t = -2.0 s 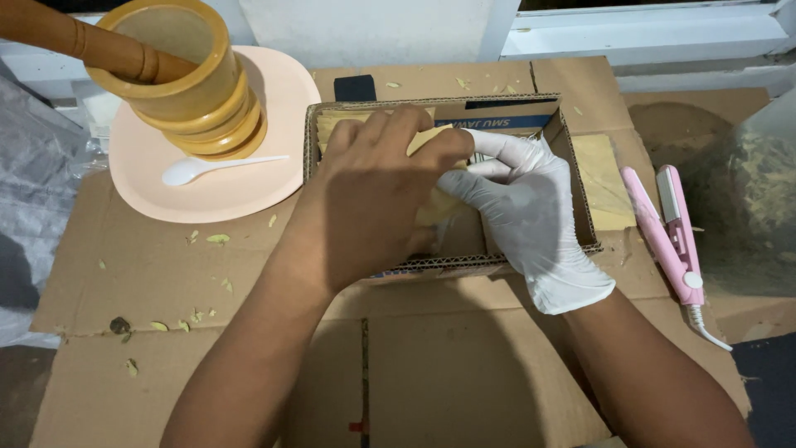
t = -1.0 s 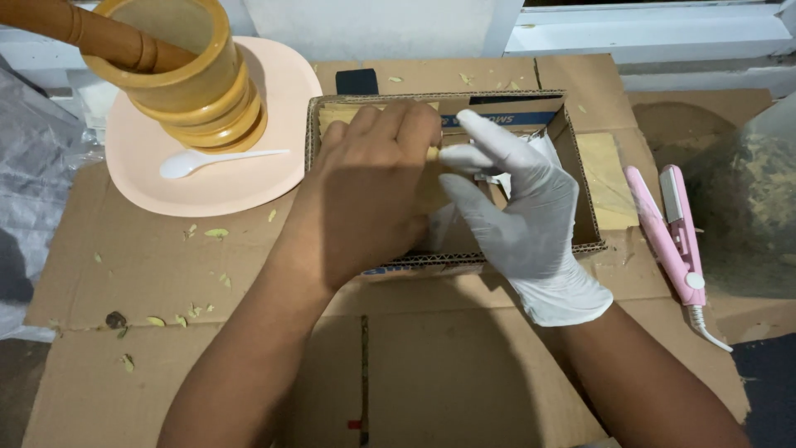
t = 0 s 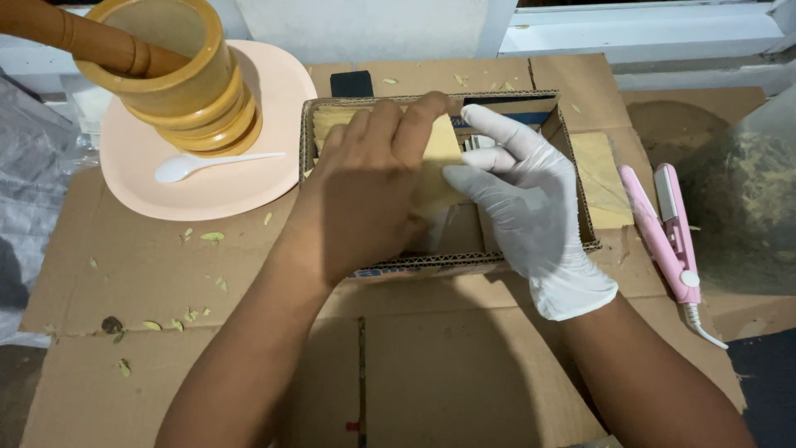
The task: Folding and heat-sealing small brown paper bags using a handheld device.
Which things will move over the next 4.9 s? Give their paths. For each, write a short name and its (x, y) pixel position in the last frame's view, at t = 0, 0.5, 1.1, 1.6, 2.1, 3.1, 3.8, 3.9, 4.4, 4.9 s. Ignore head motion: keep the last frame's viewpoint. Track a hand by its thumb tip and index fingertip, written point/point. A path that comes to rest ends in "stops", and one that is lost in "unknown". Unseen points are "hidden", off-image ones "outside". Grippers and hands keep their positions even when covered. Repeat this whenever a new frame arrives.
small brown paper bag: (433, 168) (438, 165) (439, 162) (440, 160) (437, 166) (421, 173) (414, 180) (414, 178) (418, 179) (397, 171)
left hand: (401, 206)/(442, 104) (403, 206)/(447, 109) (408, 191)/(423, 133) (384, 203)/(413, 125) (399, 200)/(411, 114) (424, 233)/(412, 115) (420, 228)/(410, 125) (421, 235)/(407, 121) (419, 235)/(419, 122) (411, 224)/(394, 122)
right hand: (453, 170)/(470, 110) (441, 176)/(465, 99) (432, 181)/(471, 91) (441, 179)/(478, 86) (460, 161)/(477, 99) (431, 193)/(472, 75) (426, 204)/(461, 83) (426, 209)/(465, 89) (422, 217)/(456, 97) (423, 206)/(476, 77)

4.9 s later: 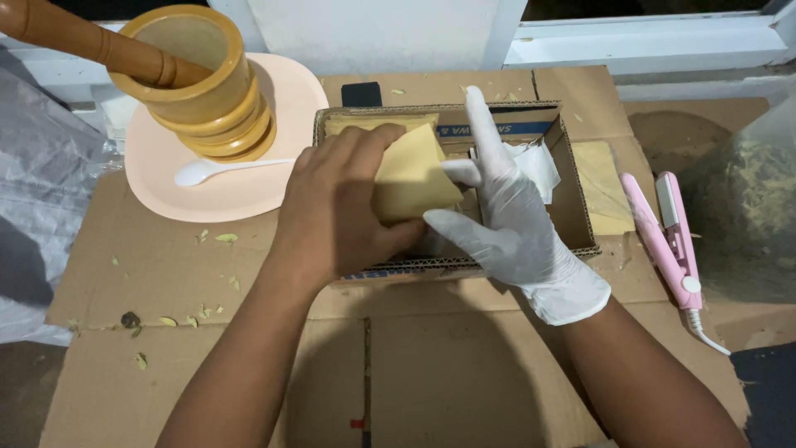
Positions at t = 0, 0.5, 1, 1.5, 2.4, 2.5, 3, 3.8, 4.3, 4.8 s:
white tea bag: (432, 244) (432, 244) (432, 244) (432, 244) (432, 244) (432, 244) (432, 244) (432, 244) (441, 224) (466, 173)
left hand: (416, 229)/(402, 132) (413, 226)/(395, 152) (423, 241)/(415, 157) (419, 233)/(403, 142) (427, 237)/(402, 132) (421, 234)/(410, 137) (416, 227)/(403, 126) (418, 226)/(388, 162) stops
right hand: (428, 211)/(478, 91) (429, 204)/(477, 100) (423, 208)/(470, 94) (424, 206)/(466, 101) (428, 198)/(453, 105) (427, 203)/(455, 105) (438, 199)/(467, 99) (456, 203)/(467, 117) (462, 187)/(445, 182) (506, 143)/(485, 124)

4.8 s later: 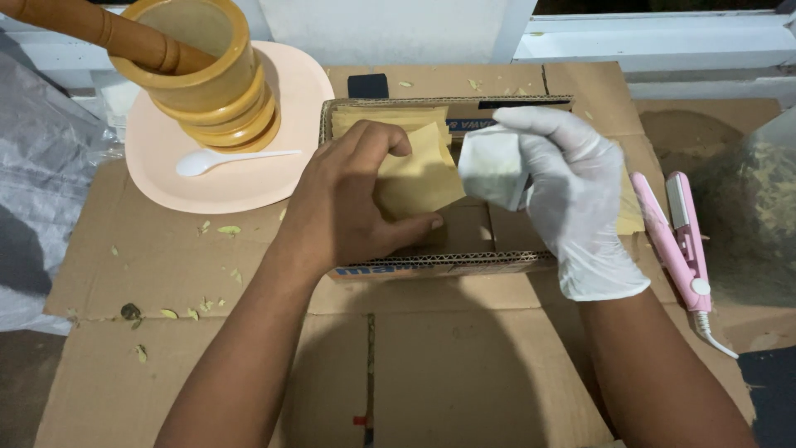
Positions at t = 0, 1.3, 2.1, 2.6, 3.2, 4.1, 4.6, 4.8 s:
white tea bag: (493, 167) (488, 134) (480, 145) (473, 154) (466, 161) stops
left hand: (429, 223)/(403, 158) (437, 233)/(406, 148) (436, 235)/(407, 137) stops
right hand: (522, 138)/(501, 118) (493, 152)/(526, 89) (467, 172)/(502, 91) (457, 183)/(505, 84) (444, 200)/(477, 104) (444, 203)/(466, 108) (440, 201)/(467, 110) (441, 204)/(465, 103)

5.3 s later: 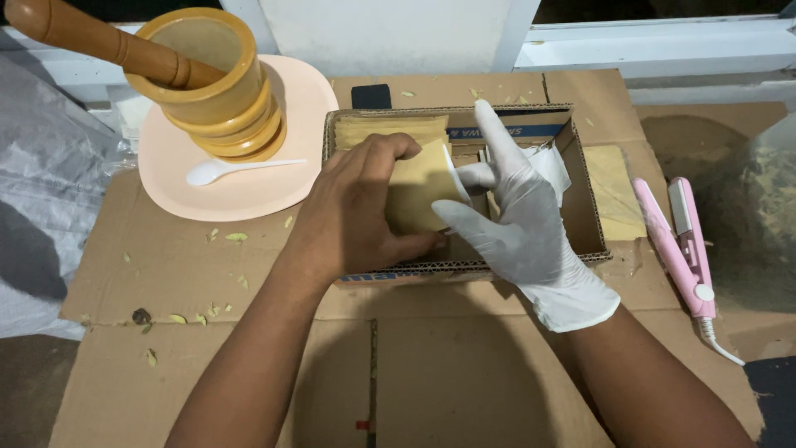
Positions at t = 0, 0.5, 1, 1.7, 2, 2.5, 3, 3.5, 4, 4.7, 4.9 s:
right hand: (440, 205)/(487, 100) (436, 217)/(471, 111) (436, 217)/(469, 113) (437, 207)/(473, 107) (437, 208)/(472, 110) (440, 202)/(469, 117) (440, 203)/(464, 122) (443, 203)/(471, 120) (435, 210)/(455, 122) (444, 194)/(469, 124) (446, 194)/(466, 123)

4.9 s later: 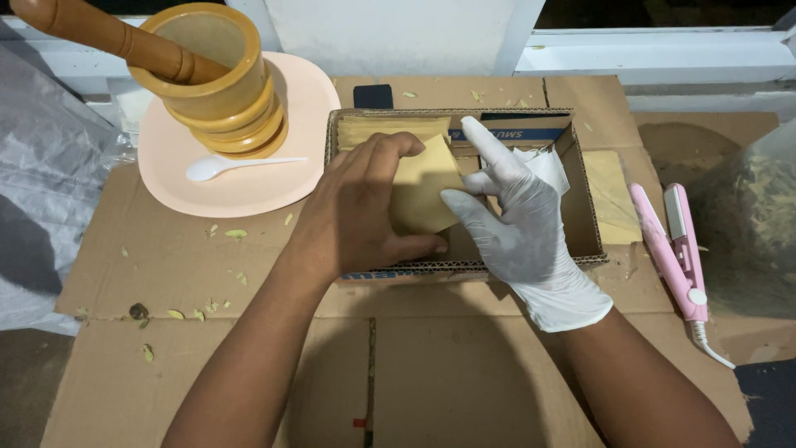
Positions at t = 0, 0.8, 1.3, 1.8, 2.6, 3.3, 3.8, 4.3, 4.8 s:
small brown paper bag: (418, 187) (417, 182) (416, 189) (415, 190) (417, 190) (417, 191) (416, 191) (416, 193) (412, 203)
left hand: (435, 248)/(414, 151) (435, 228)/(412, 151) (435, 232)/(415, 162) (438, 234)/(414, 153) (437, 235)/(413, 154) (437, 235)/(413, 155) (437, 238)/(413, 156) (433, 220)/(409, 148) (425, 266)/(435, 221)
right hand: (451, 193)/(472, 123) (461, 182)/(478, 114) (456, 185)/(463, 116) (458, 186)/(462, 120) (459, 188)/(466, 123) (459, 188)/(466, 123) (459, 187)/(465, 123) (461, 183)/(471, 118) (466, 183)/(470, 122)

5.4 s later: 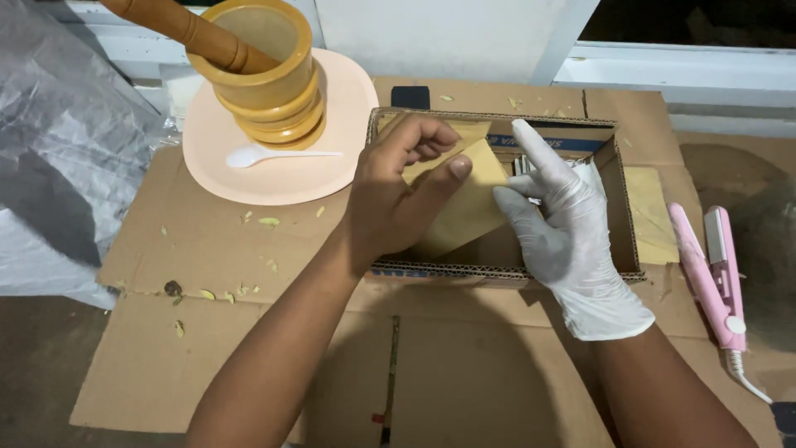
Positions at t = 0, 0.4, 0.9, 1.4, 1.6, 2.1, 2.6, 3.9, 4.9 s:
small brown paper bag: (456, 203) (459, 203) (465, 186) (464, 183) (464, 183) (463, 186) stops
left hand: (461, 162)/(454, 147) (461, 161)/(457, 154) (476, 243)/(473, 134) (471, 238)/(466, 136) (473, 240)/(465, 137) (475, 235)/(463, 138) (473, 237)/(462, 142) stops
right hand: (503, 191)/(518, 125) (500, 189)/(515, 123) (499, 186)/(514, 118) (486, 194)/(525, 119) (487, 194)/(527, 120) (483, 196)/(521, 122) (478, 202)/(525, 116) (477, 208)/(521, 116) (470, 217)/(506, 126)

